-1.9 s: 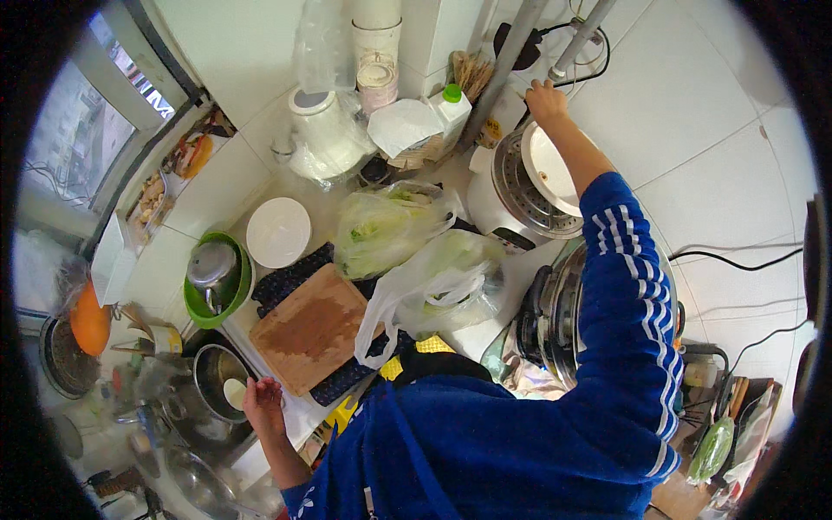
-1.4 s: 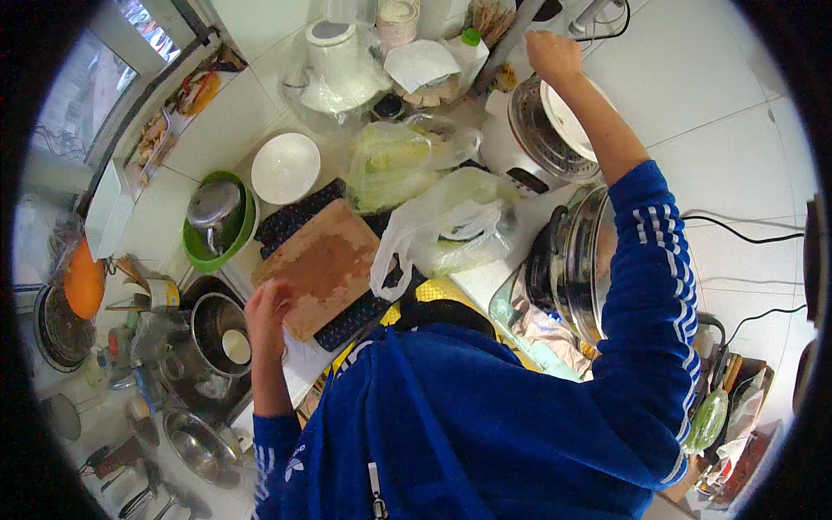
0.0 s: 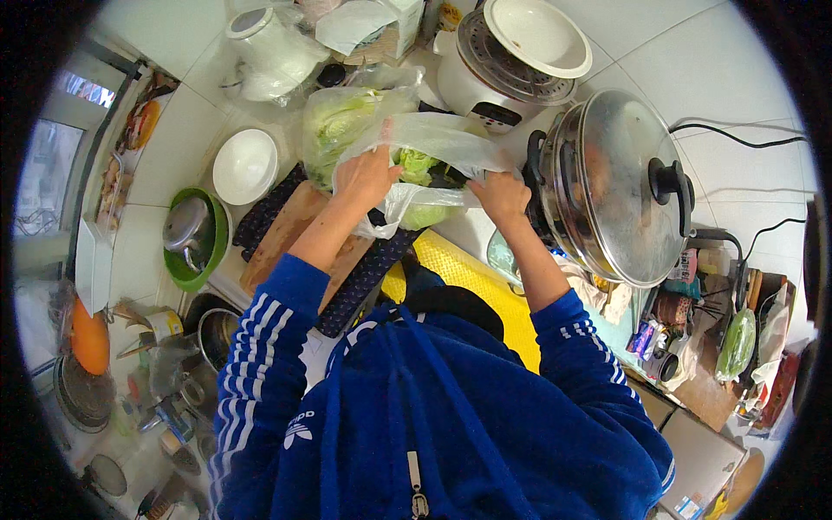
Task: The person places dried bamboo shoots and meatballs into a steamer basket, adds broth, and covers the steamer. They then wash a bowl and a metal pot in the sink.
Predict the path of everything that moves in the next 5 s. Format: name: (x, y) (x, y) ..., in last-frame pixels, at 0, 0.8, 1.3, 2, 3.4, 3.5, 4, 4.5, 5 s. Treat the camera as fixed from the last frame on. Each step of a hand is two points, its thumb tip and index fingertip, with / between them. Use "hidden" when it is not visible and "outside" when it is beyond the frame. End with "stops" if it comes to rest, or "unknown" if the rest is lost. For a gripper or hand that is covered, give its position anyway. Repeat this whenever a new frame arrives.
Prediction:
white plastic bag of vegetables: (422, 172) (412, 176) (312, 234) (332, 233) (311, 277) stops
green lettuce piece: (413, 165) (413, 165) (413, 165) (327, 210) (245, 286) (245, 286) (234, 334) (194, 396) (216, 395)
left hand: (398, 172)/(381, 121) (347, 162)/(356, 143) (234, 259)/(234, 235) (326, 216)/(320, 195) (270, 299)/(245, 264) (269, 299)/(244, 265) (230, 339)/(220, 296) (178, 389)/(184, 373) (202, 397)/(209, 381)
right hand: (472, 185)/(492, 186) (481, 167)/(480, 162) (360, 220)/(360, 210) (370, 201)/(370, 181) (277, 282)/(250, 262) (278, 283)/(250, 261) (231, 327)/(208, 306) (200, 374)/(172, 364) (215, 373)/(193, 363)

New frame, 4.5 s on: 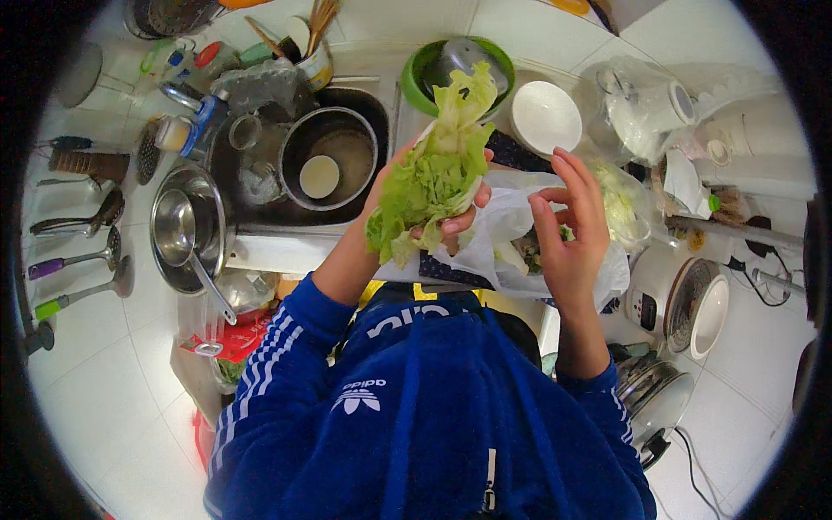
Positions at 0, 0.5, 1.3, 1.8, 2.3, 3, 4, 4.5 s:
green lettuce piece: (435, 169) (312, 160) (323, 142) stops
small white bowl: (320, 177) (321, 175) (322, 173) (331, 160) (303, 135) (294, 151) (307, 170) (294, 150)
left hand: (423, 133)/(493, 155) (294, 140)/(318, 140) (305, 165)/(305, 159) (317, 166)/(322, 159) (297, 144)/(293, 139) (291, 164)/(288, 154) (297, 174)/(295, 172) (285, 166)/(273, 155)
right hand: (536, 201)/(554, 158) (489, 199)/(494, 162) (432, 193)/(427, 171) (366, 172)/(366, 154) (308, 140)/(315, 128) (301, 150)/(304, 142) (319, 158)/(321, 146) (300, 156)/(307, 147)

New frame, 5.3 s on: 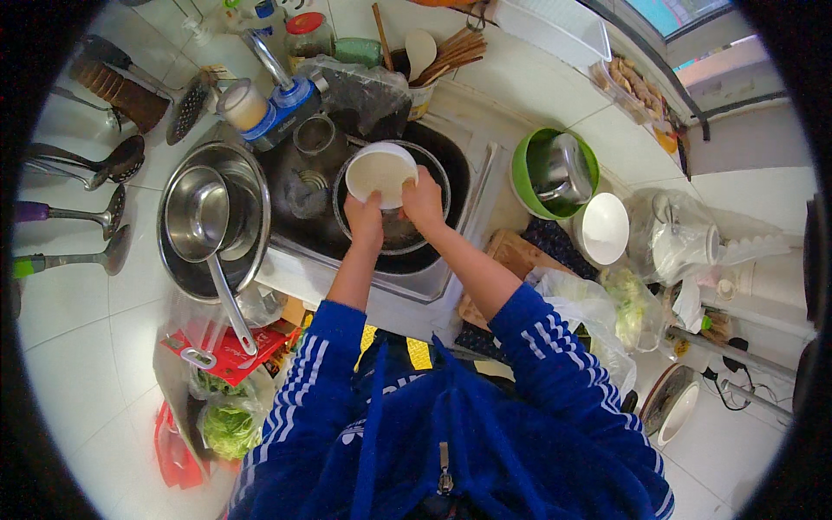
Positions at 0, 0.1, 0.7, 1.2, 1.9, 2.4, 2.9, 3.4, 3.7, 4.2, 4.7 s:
small white bowl: (382, 175) (387, 176) (399, 183) (409, 226) (421, 191) (411, 176) (428, 175) (453, 162) (496, 150) (630, 151) (665, 198)
small steel pot with handle: (560, 168) (560, 168) (560, 168) (560, 168) (560, 168) (560, 168) (560, 168) (566, 166) (573, 169) (610, 159) (645, 179)
left hand: (378, 190)/(362, 174) (384, 204)/(362, 179) (399, 216)/(410, 201) (401, 244)/(405, 230) (404, 225)/(411, 218) (397, 174)/(402, 170) (390, 158)/(389, 148) (393, 141)/(392, 123) (433, 157)/(420, 128) (508, 128)/(535, 92) (606, 172)/(629, 165)
right hand: (406, 185)/(408, 177) (411, 184)/(412, 181) (413, 192)/(410, 209) (431, 199)/(431, 207) (429, 202)/(430, 200) (436, 192)/(440, 158) (497, 194)/(499, 163) (570, 205)/(571, 205) (583, 208)/(584, 205) (638, 225)/(638, 221) (667, 240)/(671, 239)

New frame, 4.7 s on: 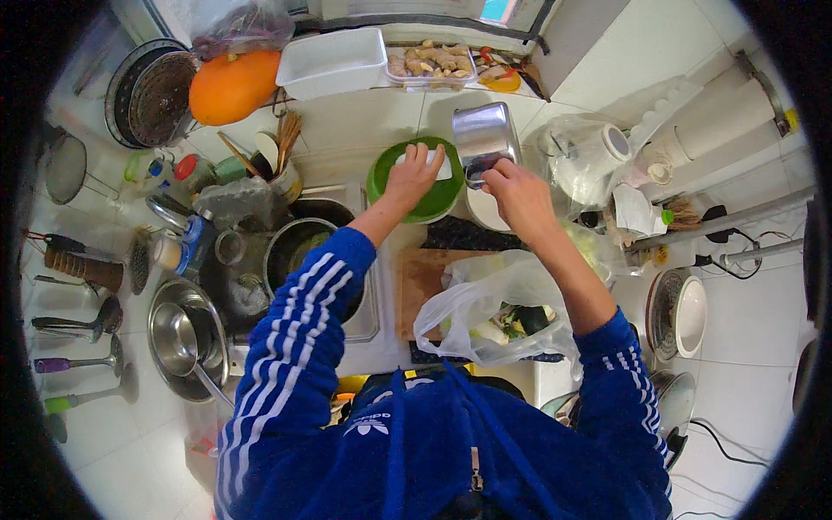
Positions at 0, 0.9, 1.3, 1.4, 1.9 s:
small white bowl: (429, 162) (432, 178) (449, 186) (449, 186) hidden
small steel pot with handle: (486, 138) (498, 149) (495, 154) (494, 163) (504, 200)
left hand: (423, 164)/(439, 144) (431, 208)/(446, 184) (440, 165)/(439, 162) (446, 174)/(455, 177) (500, 232)/(502, 200)
right hand: (487, 189)/(491, 184) (508, 197)/(510, 188) (533, 214)/(534, 208) (540, 234)/(541, 231) (565, 339)/(571, 321)

